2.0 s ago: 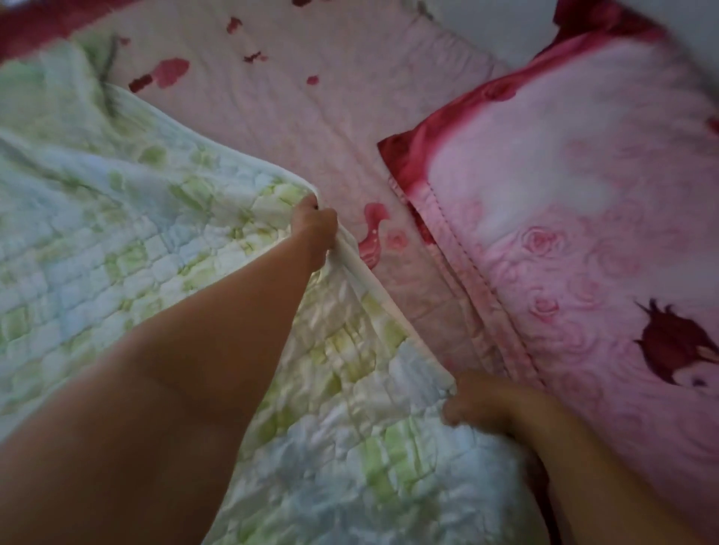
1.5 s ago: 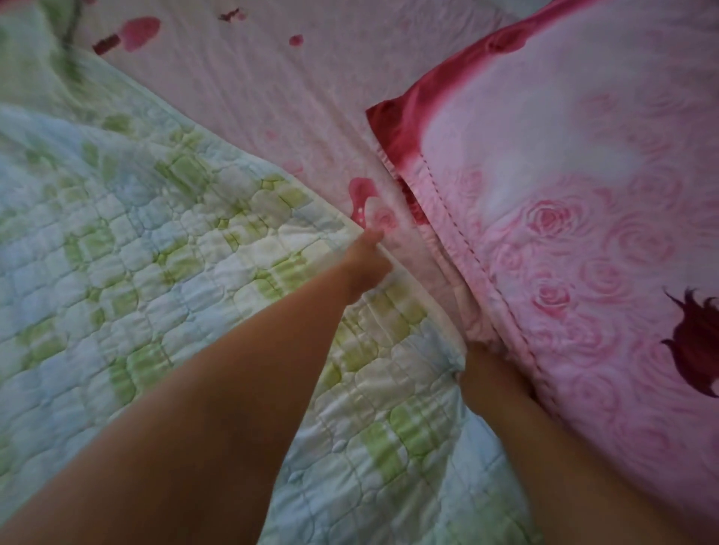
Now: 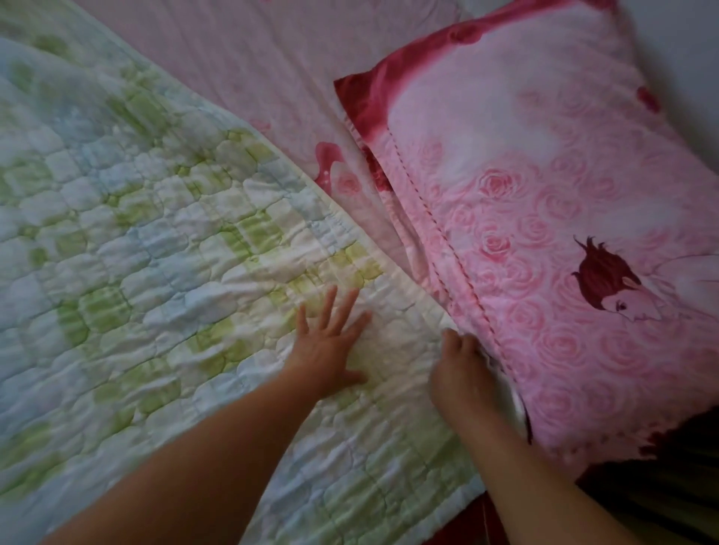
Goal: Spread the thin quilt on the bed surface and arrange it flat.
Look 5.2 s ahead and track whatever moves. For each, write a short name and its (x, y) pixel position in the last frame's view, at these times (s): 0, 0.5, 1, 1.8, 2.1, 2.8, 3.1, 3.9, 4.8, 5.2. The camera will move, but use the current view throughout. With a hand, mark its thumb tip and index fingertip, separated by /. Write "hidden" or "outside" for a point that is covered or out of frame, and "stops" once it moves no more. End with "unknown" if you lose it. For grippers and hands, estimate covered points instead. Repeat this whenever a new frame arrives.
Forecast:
green and blue checked thin quilt: (180, 281) outside outside outside outside outside outside outside outside outside
left hand: (366, 371)/(368, 303) (171, 416)/(150, 371) outside outside outside outside outside outside outside outside
right hand: (449, 372)/(447, 344) (198, 447)/(204, 399) outside outside outside outside outside outside outside outside

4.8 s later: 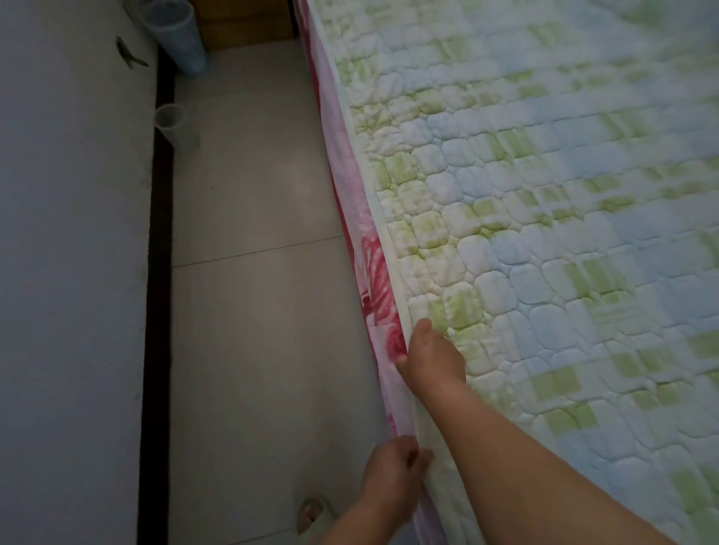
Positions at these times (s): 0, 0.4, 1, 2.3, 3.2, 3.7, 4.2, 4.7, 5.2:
green and blue checked thin quilt: (550, 225) (548, 223) (558, 185) (489, 127) (459, 38) (447, 4) outside outside outside
left hand: (428, 448)/(439, 468) (390, 366)/(397, 375) (385, 274)/(383, 288) (357, 158)/(354, 173) (348, 94)/(346, 106) (326, 64)/(325, 73) (316, 29)/(312, 27) (313, 4)/(312, 2) outside
right hand: (405, 345)/(420, 332) (409, 345)/(417, 334) (411, 309)/(406, 315) (359, 225)/(364, 222) (343, 119)/(360, 110) (348, 64)/(358, 54) (342, 38)/(352, 31) (329, 5)/outside outside

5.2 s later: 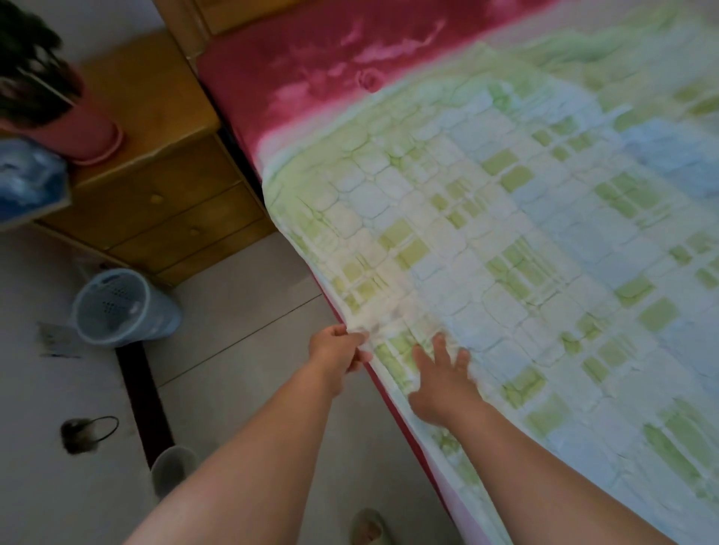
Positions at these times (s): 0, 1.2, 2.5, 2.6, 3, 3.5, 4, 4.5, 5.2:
green and blue checked thin quilt: (528, 258) (456, 140) (441, 68) (442, 59) (463, 85) (502, 120) (543, 82) (575, 44) (501, 83)
left hand: (364, 337)/(354, 334) (291, 156)/(271, 132) (295, 113)/(295, 120) (306, 92)/(308, 97) (300, 113)/(291, 110) (343, 101)/(324, 93) (444, 54)/(434, 52) (460, 57)/(442, 62) (466, 27)/(456, 35)
right hand: (417, 390)/(416, 344) (354, 176)/(348, 166) (363, 75)/(372, 78) (380, 57)/(386, 57) (376, 96)/(367, 68) (326, 167)/(325, 175) (410, 88)/(403, 87) (501, 18)/(532, 32) outside

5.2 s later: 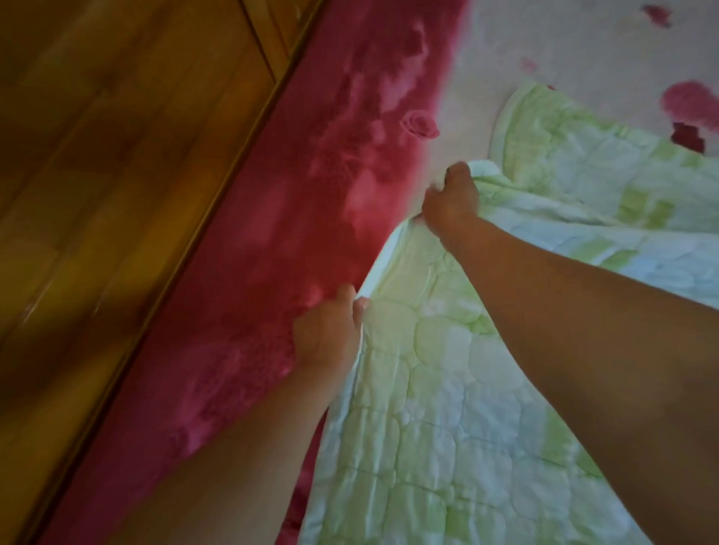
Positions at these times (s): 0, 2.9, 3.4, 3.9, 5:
green and blue checked thin quilt: (494, 382) (685, 221) (694, 208) outside outside
left hand: (365, 295)/(349, 298) (493, 203)/(489, 193) (570, 93)/(523, 96) (550, 183)/(556, 211) (532, 181)/(521, 155)
right hand: (430, 193)/(435, 178) (544, 197)/(543, 196) (529, 197)/(541, 187) (623, 141)/(646, 123) (649, 193)/(654, 209)

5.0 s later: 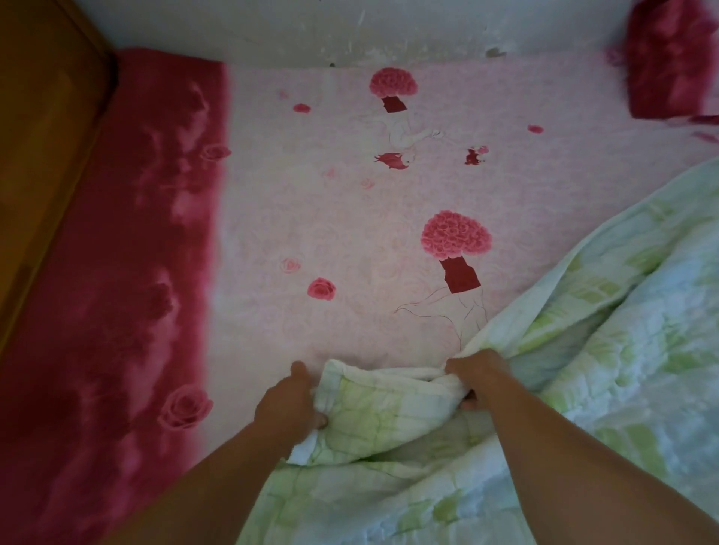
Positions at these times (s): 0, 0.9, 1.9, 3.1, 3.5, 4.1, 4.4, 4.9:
green and blue checked thin quilt: (584, 393) (402, 287) (406, 264) (499, 269) (465, 264) (416, 260) (420, 260) (433, 248)
left hand: (326, 415)/(308, 382) (197, 228)/(197, 237) (336, 229)/(341, 215) (382, 233)/(374, 215) (380, 240)/(375, 210) (379, 240)/(376, 208) (379, 243)/(375, 211) (375, 237)/(380, 210)
right hand: (444, 364)/(458, 374) (318, 281)/(337, 249) (306, 281)/(329, 254) (350, 253)/(344, 244) (471, 206)/(466, 181) (433, 192)/(438, 177) (402, 197)/(415, 178) (374, 221)/(388, 212)

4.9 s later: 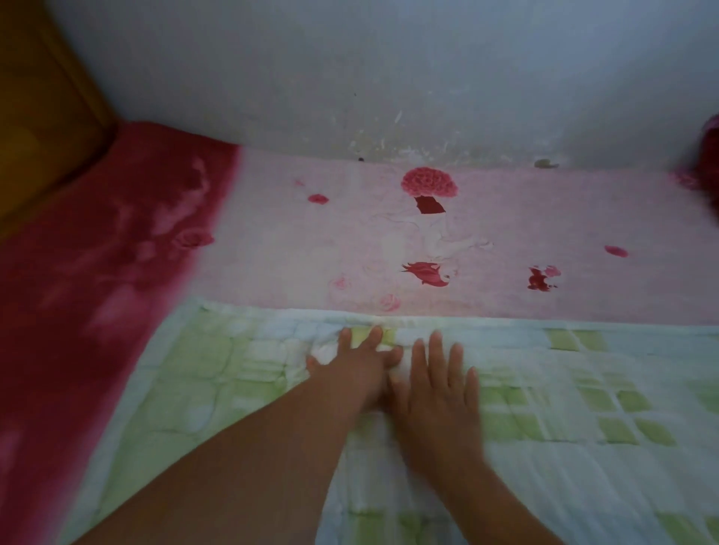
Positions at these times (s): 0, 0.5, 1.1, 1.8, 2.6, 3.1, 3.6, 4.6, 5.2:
green and blue checked thin quilt: (494, 433) (484, 469) (357, 505) outside outside outside outside hidden hidden
left hand: (394, 392)/(404, 346) (298, 378)/(292, 329) (260, 485)/(241, 415) (246, 492)/(242, 426) outside/(230, 503) outside/(230, 500) outside/(230, 498) unknown
right hand: (395, 371)/(417, 352) (376, 415)/(401, 379) (367, 422)/(397, 379) (264, 512)/(302, 446) (263, 508)/(303, 447) (252, 532)/(296, 450) outside unknown

